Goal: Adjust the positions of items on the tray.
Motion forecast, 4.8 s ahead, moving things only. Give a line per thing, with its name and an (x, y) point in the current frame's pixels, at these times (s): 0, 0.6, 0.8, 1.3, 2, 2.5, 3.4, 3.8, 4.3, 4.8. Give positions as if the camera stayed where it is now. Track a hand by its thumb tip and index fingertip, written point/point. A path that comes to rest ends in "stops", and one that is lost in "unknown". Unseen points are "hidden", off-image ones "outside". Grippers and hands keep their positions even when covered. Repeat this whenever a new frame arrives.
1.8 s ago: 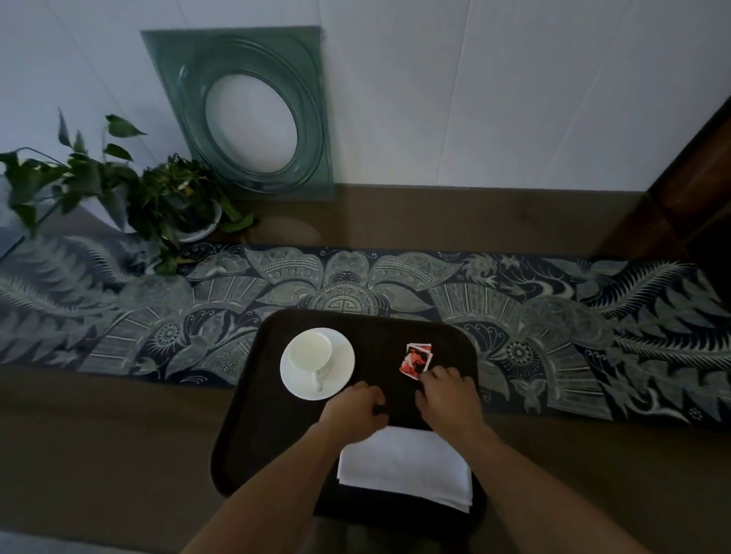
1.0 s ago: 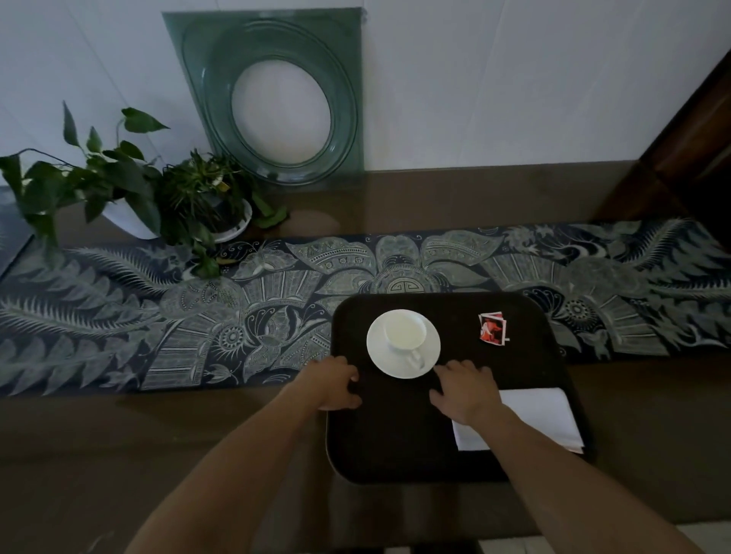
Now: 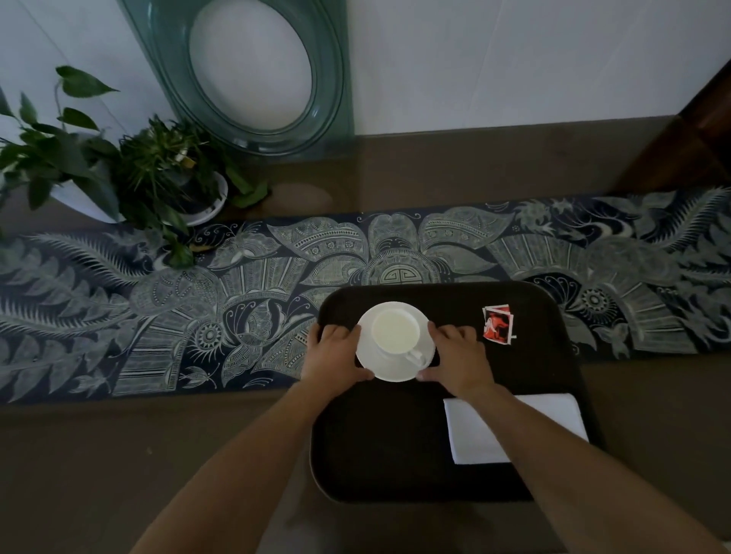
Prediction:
folded white napkin: (516, 428) (516, 428) (516, 428) (516, 428) (516, 428) (516, 428) (516, 428) (516, 431) (481, 430) (458, 425)
left hand: (374, 374)/(358, 325) (364, 366)/(365, 305) (367, 370)/(362, 310) (371, 373)/(355, 313) (364, 370)/(349, 312) (360, 369)/(345, 339) (452, 427)/(435, 396) (450, 415)/(446, 397) (408, 411)/(411, 399) (390, 405)/(388, 395)
right hand: (417, 374)/(429, 319) (411, 373)/(431, 318) (416, 369)/(427, 313) (422, 364)/(424, 309) (418, 362)/(419, 309) (428, 369)/(433, 336) (569, 417)/(556, 391) (572, 407)/(559, 387) (534, 397)/(523, 387) (504, 400)/(495, 377)

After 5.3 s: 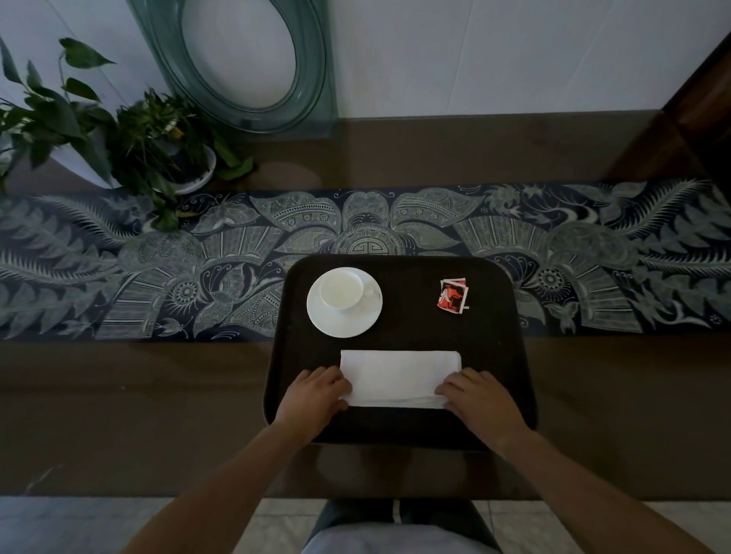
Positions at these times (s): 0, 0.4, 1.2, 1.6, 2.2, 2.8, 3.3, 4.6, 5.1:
folded white napkin: (400, 378) (401, 378) (394, 384) (394, 383) (396, 384) (395, 383) (394, 385) (395, 392) (395, 394)
left hand: (342, 408)/(344, 393) (333, 418)/(338, 405) (330, 424)/(336, 410) (378, 387)/(380, 371) (373, 382)/(367, 348) (397, 378)/(390, 347) (359, 383)/(354, 350) (334, 427)/(335, 421) (334, 429)/(338, 420)
right hand: (441, 402)/(431, 385) (446, 410)/(437, 394) (449, 422)/(436, 399) (407, 396)/(409, 369) (413, 384)/(423, 347) (400, 384)/(403, 352) (424, 382)/(431, 347) (456, 445)/(448, 428) (459, 450)/(448, 425)

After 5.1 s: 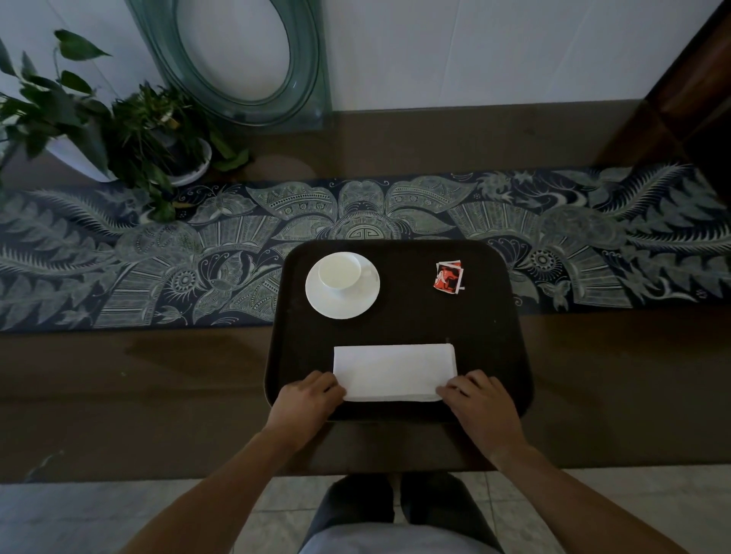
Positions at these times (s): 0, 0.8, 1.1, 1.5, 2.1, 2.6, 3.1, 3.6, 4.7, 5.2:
red tea bag packets: (448, 276) (448, 276) (448, 276) (448, 276) (449, 276) (449, 276) (449, 275) (448, 275) (431, 289) (433, 289)
left hand: (335, 408)/(339, 399) (347, 393)/(341, 383) (372, 370)/(360, 361) (416, 318)/(418, 301) (437, 290)/(443, 253) (447, 288)/(445, 256) (446, 289)/(442, 256) (446, 288)/(440, 260) (428, 303)/(426, 269) (430, 305)/(426, 270)
right hand: (459, 424)/(447, 400) (437, 396)/(434, 386) (452, 366)/(445, 360) (498, 305)/(502, 307) (469, 291)/(465, 249) (458, 290)/(455, 254) (457, 288)/(456, 258) (455, 287)/(454, 260) (441, 301)/(437, 267) (442, 299)/(439, 268)

